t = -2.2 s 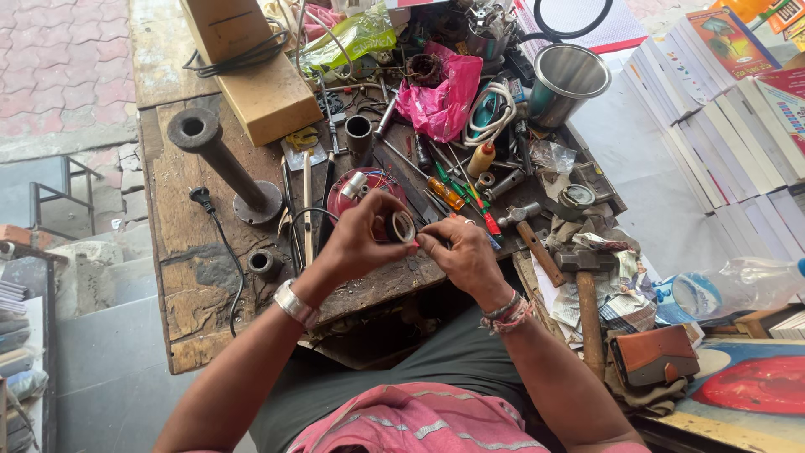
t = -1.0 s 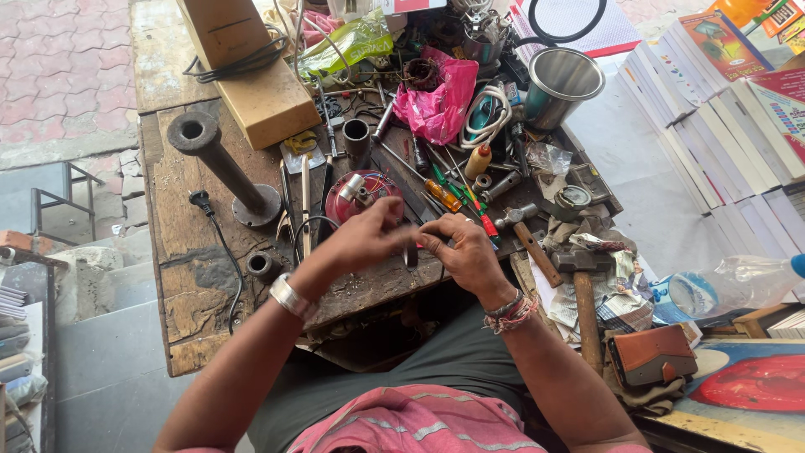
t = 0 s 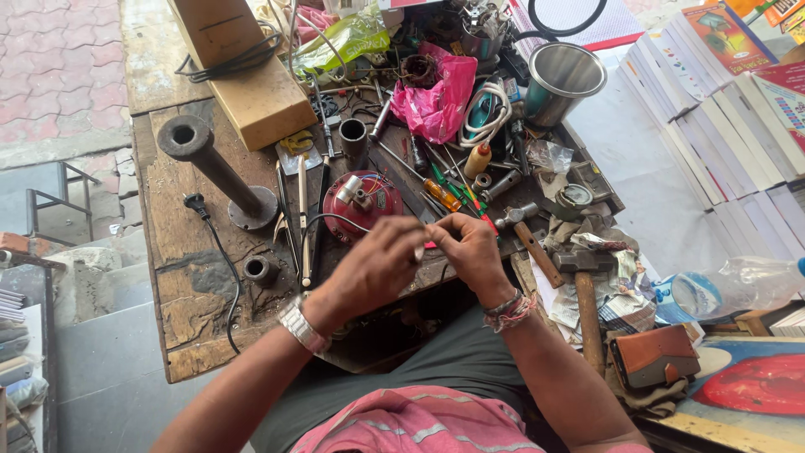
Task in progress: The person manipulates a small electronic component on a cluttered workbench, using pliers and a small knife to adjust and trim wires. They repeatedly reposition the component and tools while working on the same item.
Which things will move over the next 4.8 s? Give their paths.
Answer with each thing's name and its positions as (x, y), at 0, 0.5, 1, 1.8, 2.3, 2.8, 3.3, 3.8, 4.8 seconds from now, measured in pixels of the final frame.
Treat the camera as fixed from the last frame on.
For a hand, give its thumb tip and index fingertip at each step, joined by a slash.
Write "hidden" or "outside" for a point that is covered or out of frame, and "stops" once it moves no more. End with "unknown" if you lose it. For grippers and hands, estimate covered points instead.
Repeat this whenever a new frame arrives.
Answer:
black electrical tape roll: (416, 249) (412, 234) (409, 217) (412, 237) (414, 221) (411, 262) (410, 251) (418, 214) (399, 235)
black power cord with plug: (327, 216) (322, 218) (319, 217) (327, 214) (327, 220) (314, 229) (311, 233) (320, 224) (317, 225)
left hand: (415, 267)/(424, 236) (412, 260)/(421, 217) (415, 226)/(416, 202) (425, 268)/(430, 214) (423, 250)/(422, 202) (415, 230)/(413, 240) (415, 227)/(421, 227) (420, 208)/(420, 210) (416, 251)/(406, 215)
right hand: (428, 227)/(431, 230) (423, 248)/(418, 242) (414, 250)/(416, 240) (426, 247)/(422, 237) (423, 248)/(424, 240) (419, 253)/(422, 245) (423, 247)/(427, 236) (422, 243)/(426, 235) (428, 234)/(429, 228)

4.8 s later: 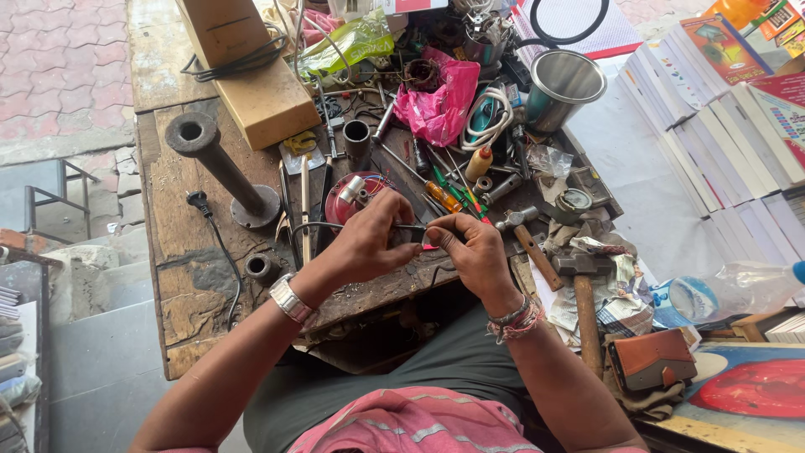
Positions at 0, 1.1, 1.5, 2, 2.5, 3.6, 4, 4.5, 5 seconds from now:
black electrical tape roll: (400, 235) (416, 211) (417, 230) (409, 245) (409, 255) hidden hidden (452, 227) (471, 221)
black power cord with plug: (320, 224) (316, 229) (320, 229) (318, 228) (312, 236) (312, 241) (296, 235) (283, 237) (309, 226)
left hand: (417, 251)/(407, 216) (422, 225)/(416, 211) (420, 255)/(424, 220) (414, 238)/(413, 228) (408, 237)/(400, 238) (397, 257)/(394, 249) (381, 237)/(378, 231) (381, 253)/(389, 238) (400, 260)/(392, 251)
right hand: (429, 234)/(430, 229) (418, 245)/(423, 236) (427, 228)/(433, 224) (426, 229)/(422, 229) (418, 256)/(415, 232) (399, 259)/(398, 251) (399, 293)/(400, 279) (436, 216)/(444, 192) (417, 262)/(415, 264)

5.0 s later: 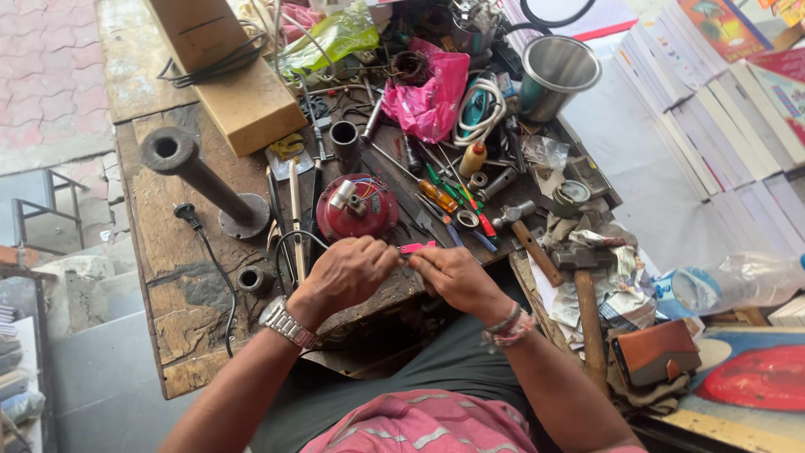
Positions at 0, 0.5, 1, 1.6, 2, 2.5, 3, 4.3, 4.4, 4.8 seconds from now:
black power cord with plug: (302, 234) (399, 268) (348, 243) (201, 235) (186, 239) (310, 301) (420, 267) (420, 274) (422, 274) (422, 281)
left hand: (398, 264)/(389, 256) (370, 281)/(364, 274) (249, 292)/(228, 284) (228, 252)/(208, 260) (205, 243)/(206, 256) (292, 280)/(301, 270) (409, 292)/(413, 284) (413, 292)/(426, 288) stops
right hand: (415, 264)/(412, 266) (456, 265)/(447, 273) (506, 248)/(502, 233) (430, 337)/(425, 328) (426, 325)/(421, 318) (424, 323)/(418, 316) (428, 273)/(428, 247) (439, 255)/(428, 253) (438, 256)/(425, 257) (431, 259)/(425, 264)

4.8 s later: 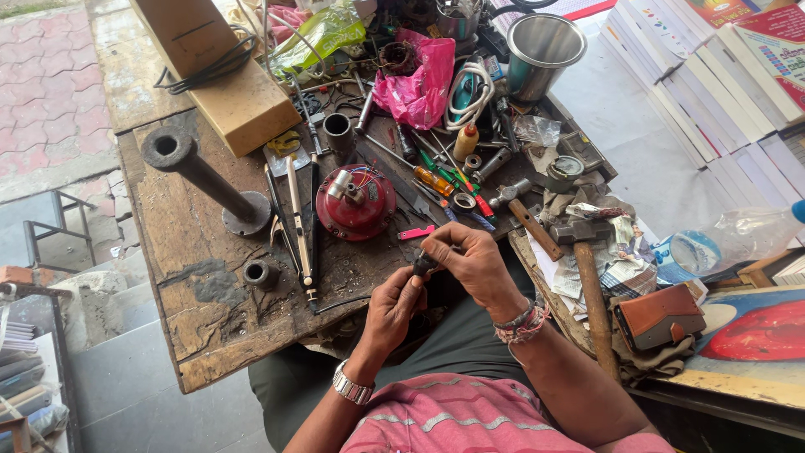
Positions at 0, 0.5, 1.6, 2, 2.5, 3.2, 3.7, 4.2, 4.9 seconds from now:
black power cord with plug: (424, 264) (388, 267) (397, 243) (398, 229) (408, 220) (412, 228) (417, 241) (400, 226) (399, 216)
blue-handled long-nose pliers: (454, 213) (453, 220) (448, 231) (460, 256) (437, 268) (442, 267) (443, 291) (458, 285) (450, 279)
left hand: (417, 280)/(429, 278) (388, 276)/(391, 276) (396, 253)/(390, 235) (397, 241)/(391, 226) (395, 234)/(385, 207) (392, 239)/(380, 215) (399, 246)/(396, 240) (384, 240)/(383, 234) (382, 234)/(378, 222)
right hand: (432, 242)/(426, 248) (460, 243)/(466, 229) (463, 223)/(453, 233) (448, 289)/(451, 280) (439, 306)/(429, 284) (450, 284)/(451, 285) (458, 307)/(431, 297) (463, 306)/(459, 269) (439, 313)/(444, 298)

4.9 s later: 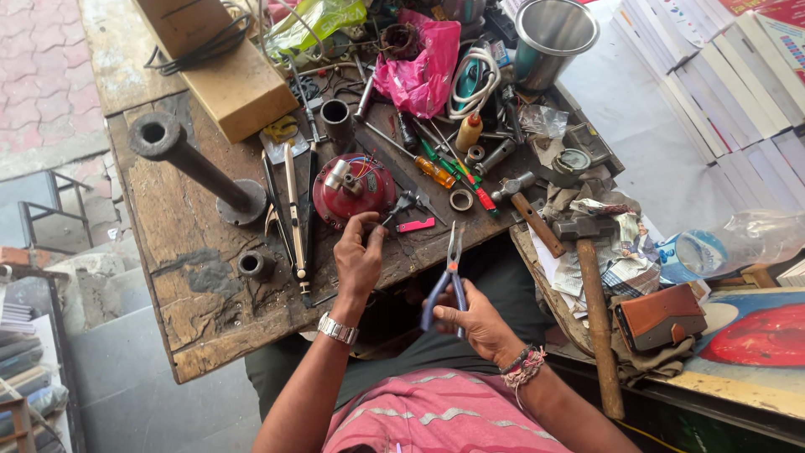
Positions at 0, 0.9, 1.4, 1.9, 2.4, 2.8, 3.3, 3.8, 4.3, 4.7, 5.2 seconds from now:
black power cord with plug: (399, 208) (424, 220) (412, 220) (408, 204) (411, 204) (399, 200) (393, 211) (410, 200) (428, 212) (426, 205) (422, 212)
blue-handled long-nose pliers: (449, 273) (422, 249) (415, 243) (406, 222) (413, 227) (420, 245) (422, 258) (439, 252) (425, 236) (425, 233) (420, 228)
left hand: (380, 226)/(377, 214) (403, 235)/(397, 223) (397, 233)/(389, 223) (391, 220)/(388, 217) (396, 221)/(394, 218) (386, 214)/(385, 212) (389, 214)/(391, 208) (391, 209)/(397, 217) (411, 220)/(416, 229) (411, 215)/(414, 225) (403, 212)/(402, 215)
right hand: (437, 306)/(443, 291) (435, 285)/(415, 256) (406, 260)/(404, 257) (409, 244)/(415, 232) (407, 252)/(414, 249) (431, 263)/(418, 269) (453, 257)/(438, 287) (434, 272)/(428, 272) (424, 255)/(412, 250) (414, 250)/(429, 241) (416, 242)/(418, 254)

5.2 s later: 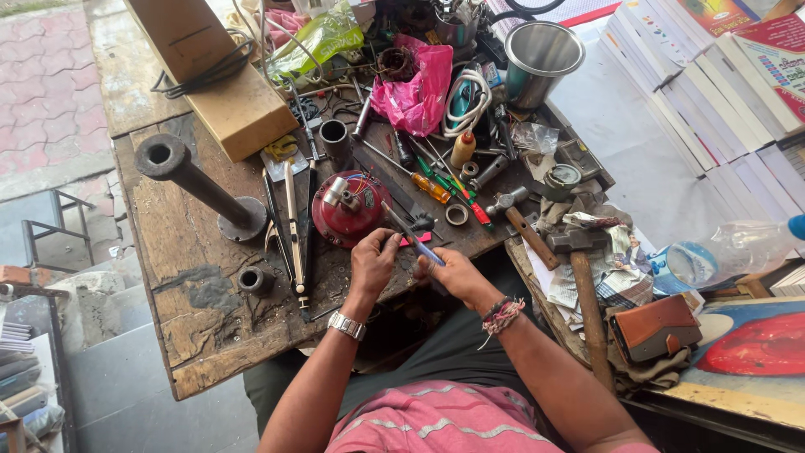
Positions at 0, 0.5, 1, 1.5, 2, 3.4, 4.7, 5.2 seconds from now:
black power cord with plug: (419, 226) (397, 225) (393, 234) (419, 225) (424, 227) (418, 227) (420, 237) (417, 249)
blue-handled long-nose pliers: (416, 242) (457, 202) (454, 185) stops
small pink knife: (416, 239) (416, 239) (409, 247) (434, 240) (424, 241) (419, 241) (444, 231) (432, 228)
left hand: (400, 227)/(400, 230) (387, 221)/(393, 226) (383, 237)/(385, 246) (422, 239)/(418, 239) (422, 243)/(417, 243) (416, 236)/(414, 241) (412, 244)/(409, 236) (419, 246)/(414, 242)
right hand: (413, 256)/(416, 268) (447, 227)/(465, 204) (413, 247)/(414, 240) (433, 245)/(433, 227) (431, 251)/(423, 231) (424, 248)/(409, 229) (451, 221)/(449, 221) (426, 236)/(420, 224)

